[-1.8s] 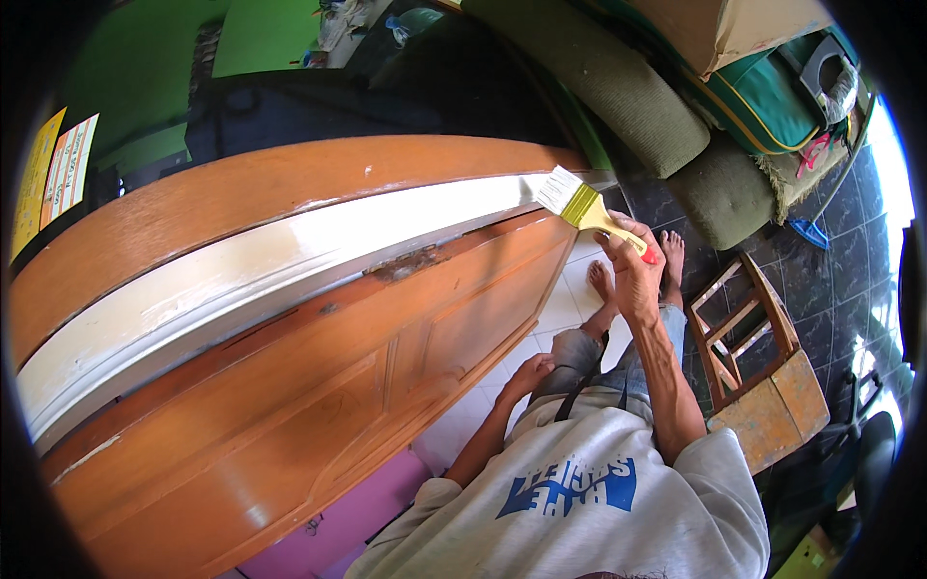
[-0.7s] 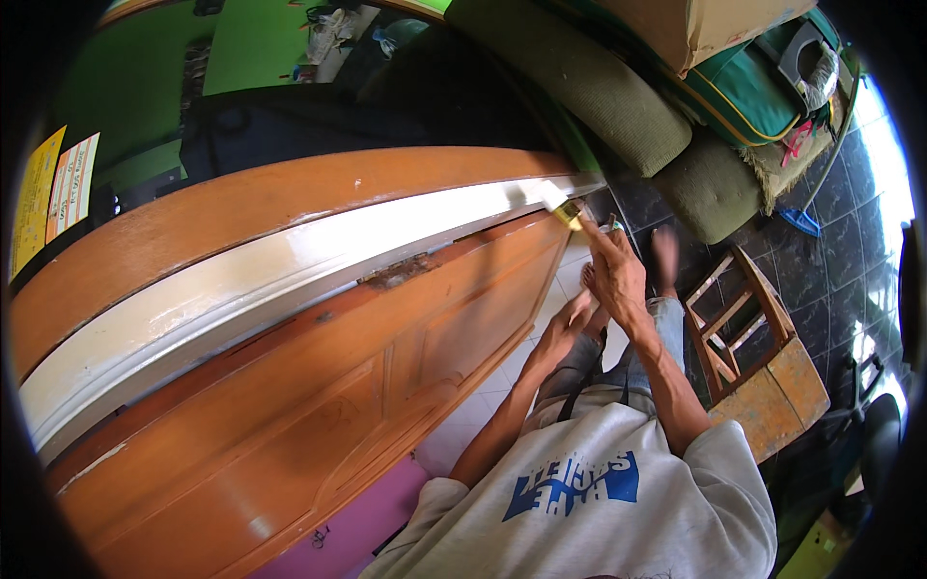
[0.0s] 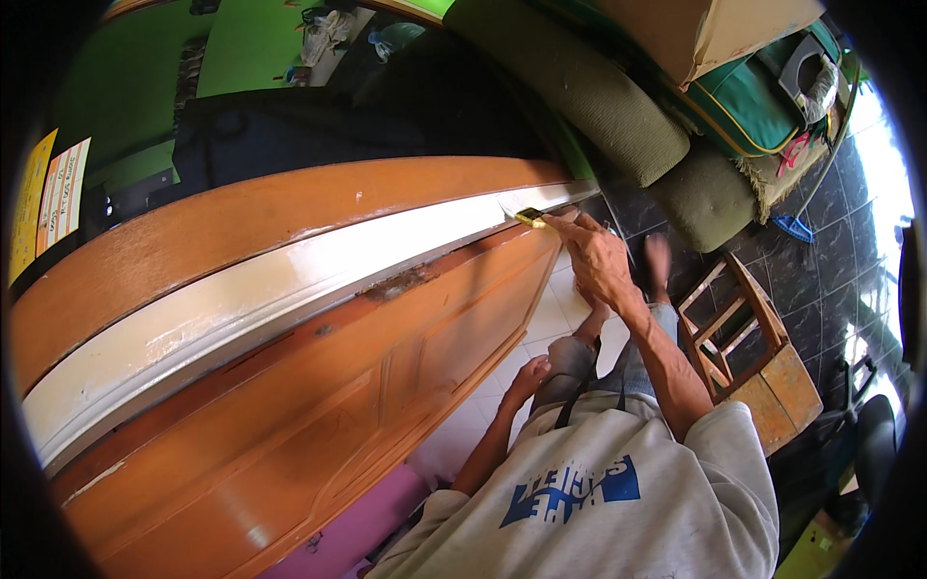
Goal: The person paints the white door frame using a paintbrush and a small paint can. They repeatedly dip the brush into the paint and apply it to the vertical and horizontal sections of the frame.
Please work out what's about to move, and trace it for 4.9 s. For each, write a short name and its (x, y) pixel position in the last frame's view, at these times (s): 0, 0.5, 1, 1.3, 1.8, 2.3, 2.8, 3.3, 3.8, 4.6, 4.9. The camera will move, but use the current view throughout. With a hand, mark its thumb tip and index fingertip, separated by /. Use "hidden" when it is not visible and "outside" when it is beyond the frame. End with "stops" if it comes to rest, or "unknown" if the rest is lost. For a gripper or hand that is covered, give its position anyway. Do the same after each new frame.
yellow paintbrush with red tip: (537, 220) (534, 217) (530, 214) (530, 213) (518, 216) (504, 224) (496, 226) (485, 232) (560, 229) (515, 219) (507, 218)
right hand: (569, 234)/(552, 214) (570, 228)/(550, 208) (567, 226)/(548, 208) (565, 229)/(543, 210) (566, 234)/(538, 211) (559, 240)/(523, 211) (549, 246)/(518, 218) (547, 249)/(507, 221) (597, 245)/(577, 222) (562, 242)/(532, 216) (561, 239)/(530, 212)

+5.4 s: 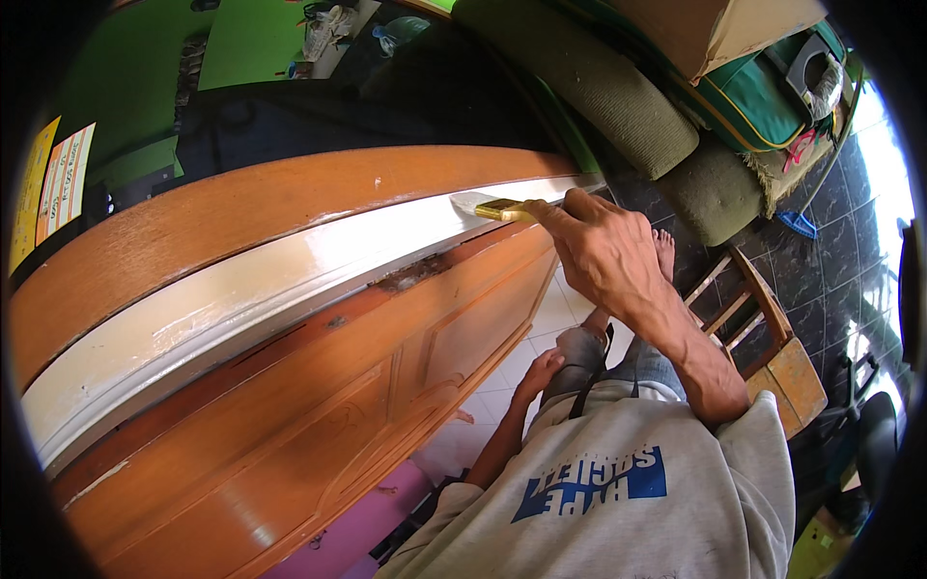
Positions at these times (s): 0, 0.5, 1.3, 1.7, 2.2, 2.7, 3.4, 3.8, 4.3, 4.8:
yellow paintbrush with red tip: (511, 211) (557, 217) (617, 242) (546, 236) (522, 214) (556, 207) (484, 272) (564, 213) (584, 214) (576, 220)
right hand: (568, 238)/(538, 205) (601, 241)/(582, 214) (635, 244)/(618, 230) (573, 225)/(553, 216) (541, 203)/(527, 203) (575, 194)/(566, 200) (500, 270)/(496, 243) (577, 207)/(573, 206) (601, 214)/(590, 206) (589, 221)/(579, 220)

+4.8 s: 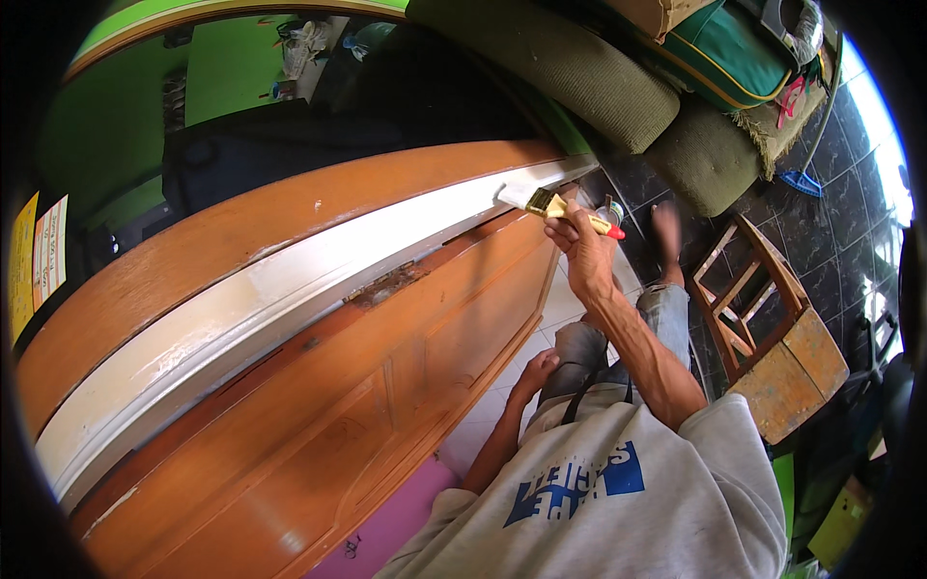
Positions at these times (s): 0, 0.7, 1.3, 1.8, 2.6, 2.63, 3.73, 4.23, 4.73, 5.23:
yellow paintbrush with red tip: (558, 207) (547, 209) (564, 213) (509, 255) (553, 218) (555, 215) (554, 182) (528, 177) (512, 180) (558, 163)
right hand: (570, 206)/(561, 206) (564, 207)/(558, 204) (574, 217)/(571, 207) (511, 283)/(512, 269) (563, 221)/(557, 212) (566, 217)/(560, 209) (553, 179)/(558, 171) (524, 180)/(532, 173) (503, 184)/(512, 173) (552, 148)/(560, 152)

